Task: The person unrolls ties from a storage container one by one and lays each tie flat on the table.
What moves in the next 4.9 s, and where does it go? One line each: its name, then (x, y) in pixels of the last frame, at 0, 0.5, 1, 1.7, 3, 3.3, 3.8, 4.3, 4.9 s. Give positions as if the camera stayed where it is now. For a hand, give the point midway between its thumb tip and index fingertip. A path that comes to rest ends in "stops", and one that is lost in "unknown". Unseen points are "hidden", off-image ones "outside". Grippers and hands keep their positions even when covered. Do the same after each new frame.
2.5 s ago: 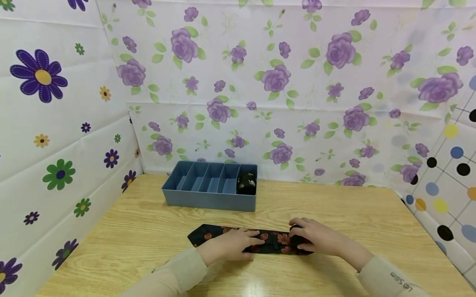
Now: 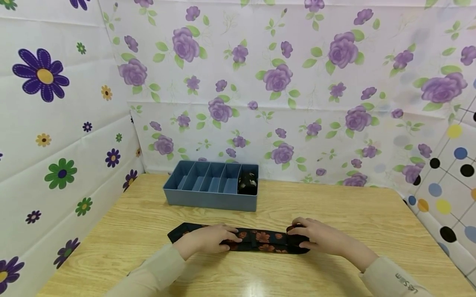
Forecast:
black tie with red flowers: (248, 239) (248, 239) (252, 239) (253, 238) (254, 239) (256, 239) (257, 239) stops
left hand: (234, 243) (233, 244) (244, 243) (255, 250) (255, 250) unknown
right hand: (289, 238) (290, 238) (290, 237) (290, 236) (291, 239) (293, 240) (294, 239) (296, 241) (299, 239)

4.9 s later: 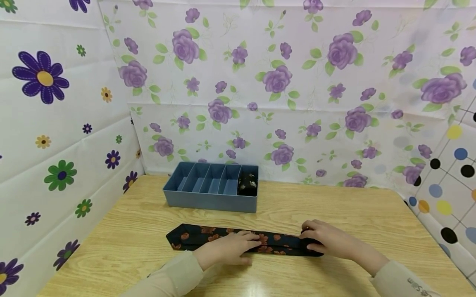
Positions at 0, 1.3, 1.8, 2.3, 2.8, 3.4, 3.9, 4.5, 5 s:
black tie with red flowers: (260, 241) (262, 242) (263, 242) (258, 242) (253, 241) (246, 239) (247, 239) (253, 239) (254, 239)
right hand: (299, 241) (311, 247) (312, 247) (311, 245) stops

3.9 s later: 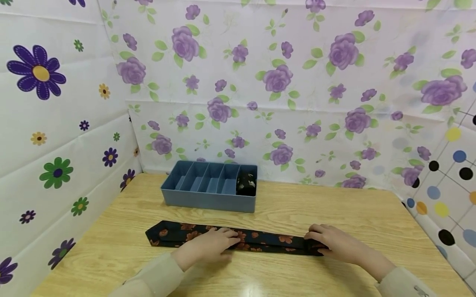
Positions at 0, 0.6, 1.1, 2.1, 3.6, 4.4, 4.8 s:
black tie with red flowers: (245, 239) (251, 240) (253, 239) (251, 240) (251, 240) (258, 240) (261, 240)
left hand: (235, 248) (247, 250) (241, 246) (238, 244) (238, 244) (254, 247) (259, 249)
right hand: (305, 244) (305, 243) (307, 244) (308, 245) (312, 246) (314, 245) (316, 246)

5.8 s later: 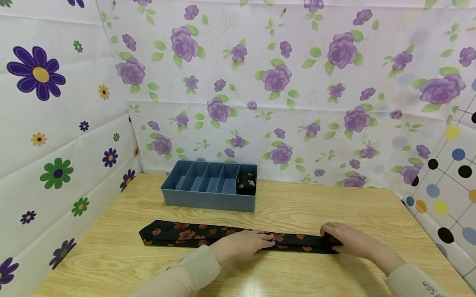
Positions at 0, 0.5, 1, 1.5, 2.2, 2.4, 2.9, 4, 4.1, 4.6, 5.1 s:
black tie with red flowers: (260, 238) (262, 239) (262, 239) (263, 239) (266, 240) (268, 240) (270, 241) (275, 241) stops
right hand: (320, 241) (324, 243) (326, 242) (332, 244) (338, 244) (339, 244) (343, 245) (355, 244) (356, 245) (356, 244) (363, 244)

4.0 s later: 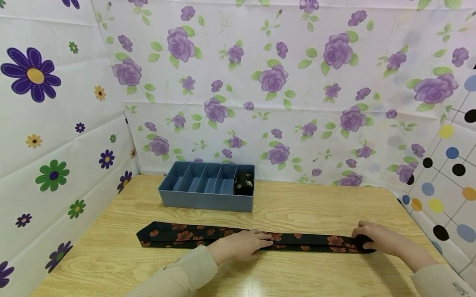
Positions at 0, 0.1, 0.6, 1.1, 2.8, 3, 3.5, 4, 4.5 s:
right hand: (352, 243) (353, 243) (354, 243) (360, 242) (371, 245) (372, 245) (372, 242) (364, 233) (345, 220)

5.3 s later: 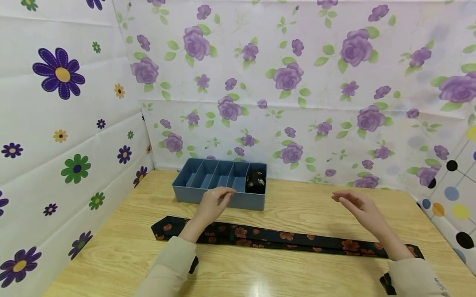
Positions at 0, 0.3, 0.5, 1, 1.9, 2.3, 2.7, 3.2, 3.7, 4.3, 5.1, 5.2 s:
left hand: (233, 193) (230, 185) (228, 183) (228, 184) (231, 187) stops
right hand: (331, 195) (316, 187) (308, 185) (280, 183) (256, 177) (252, 178) (248, 181) stops

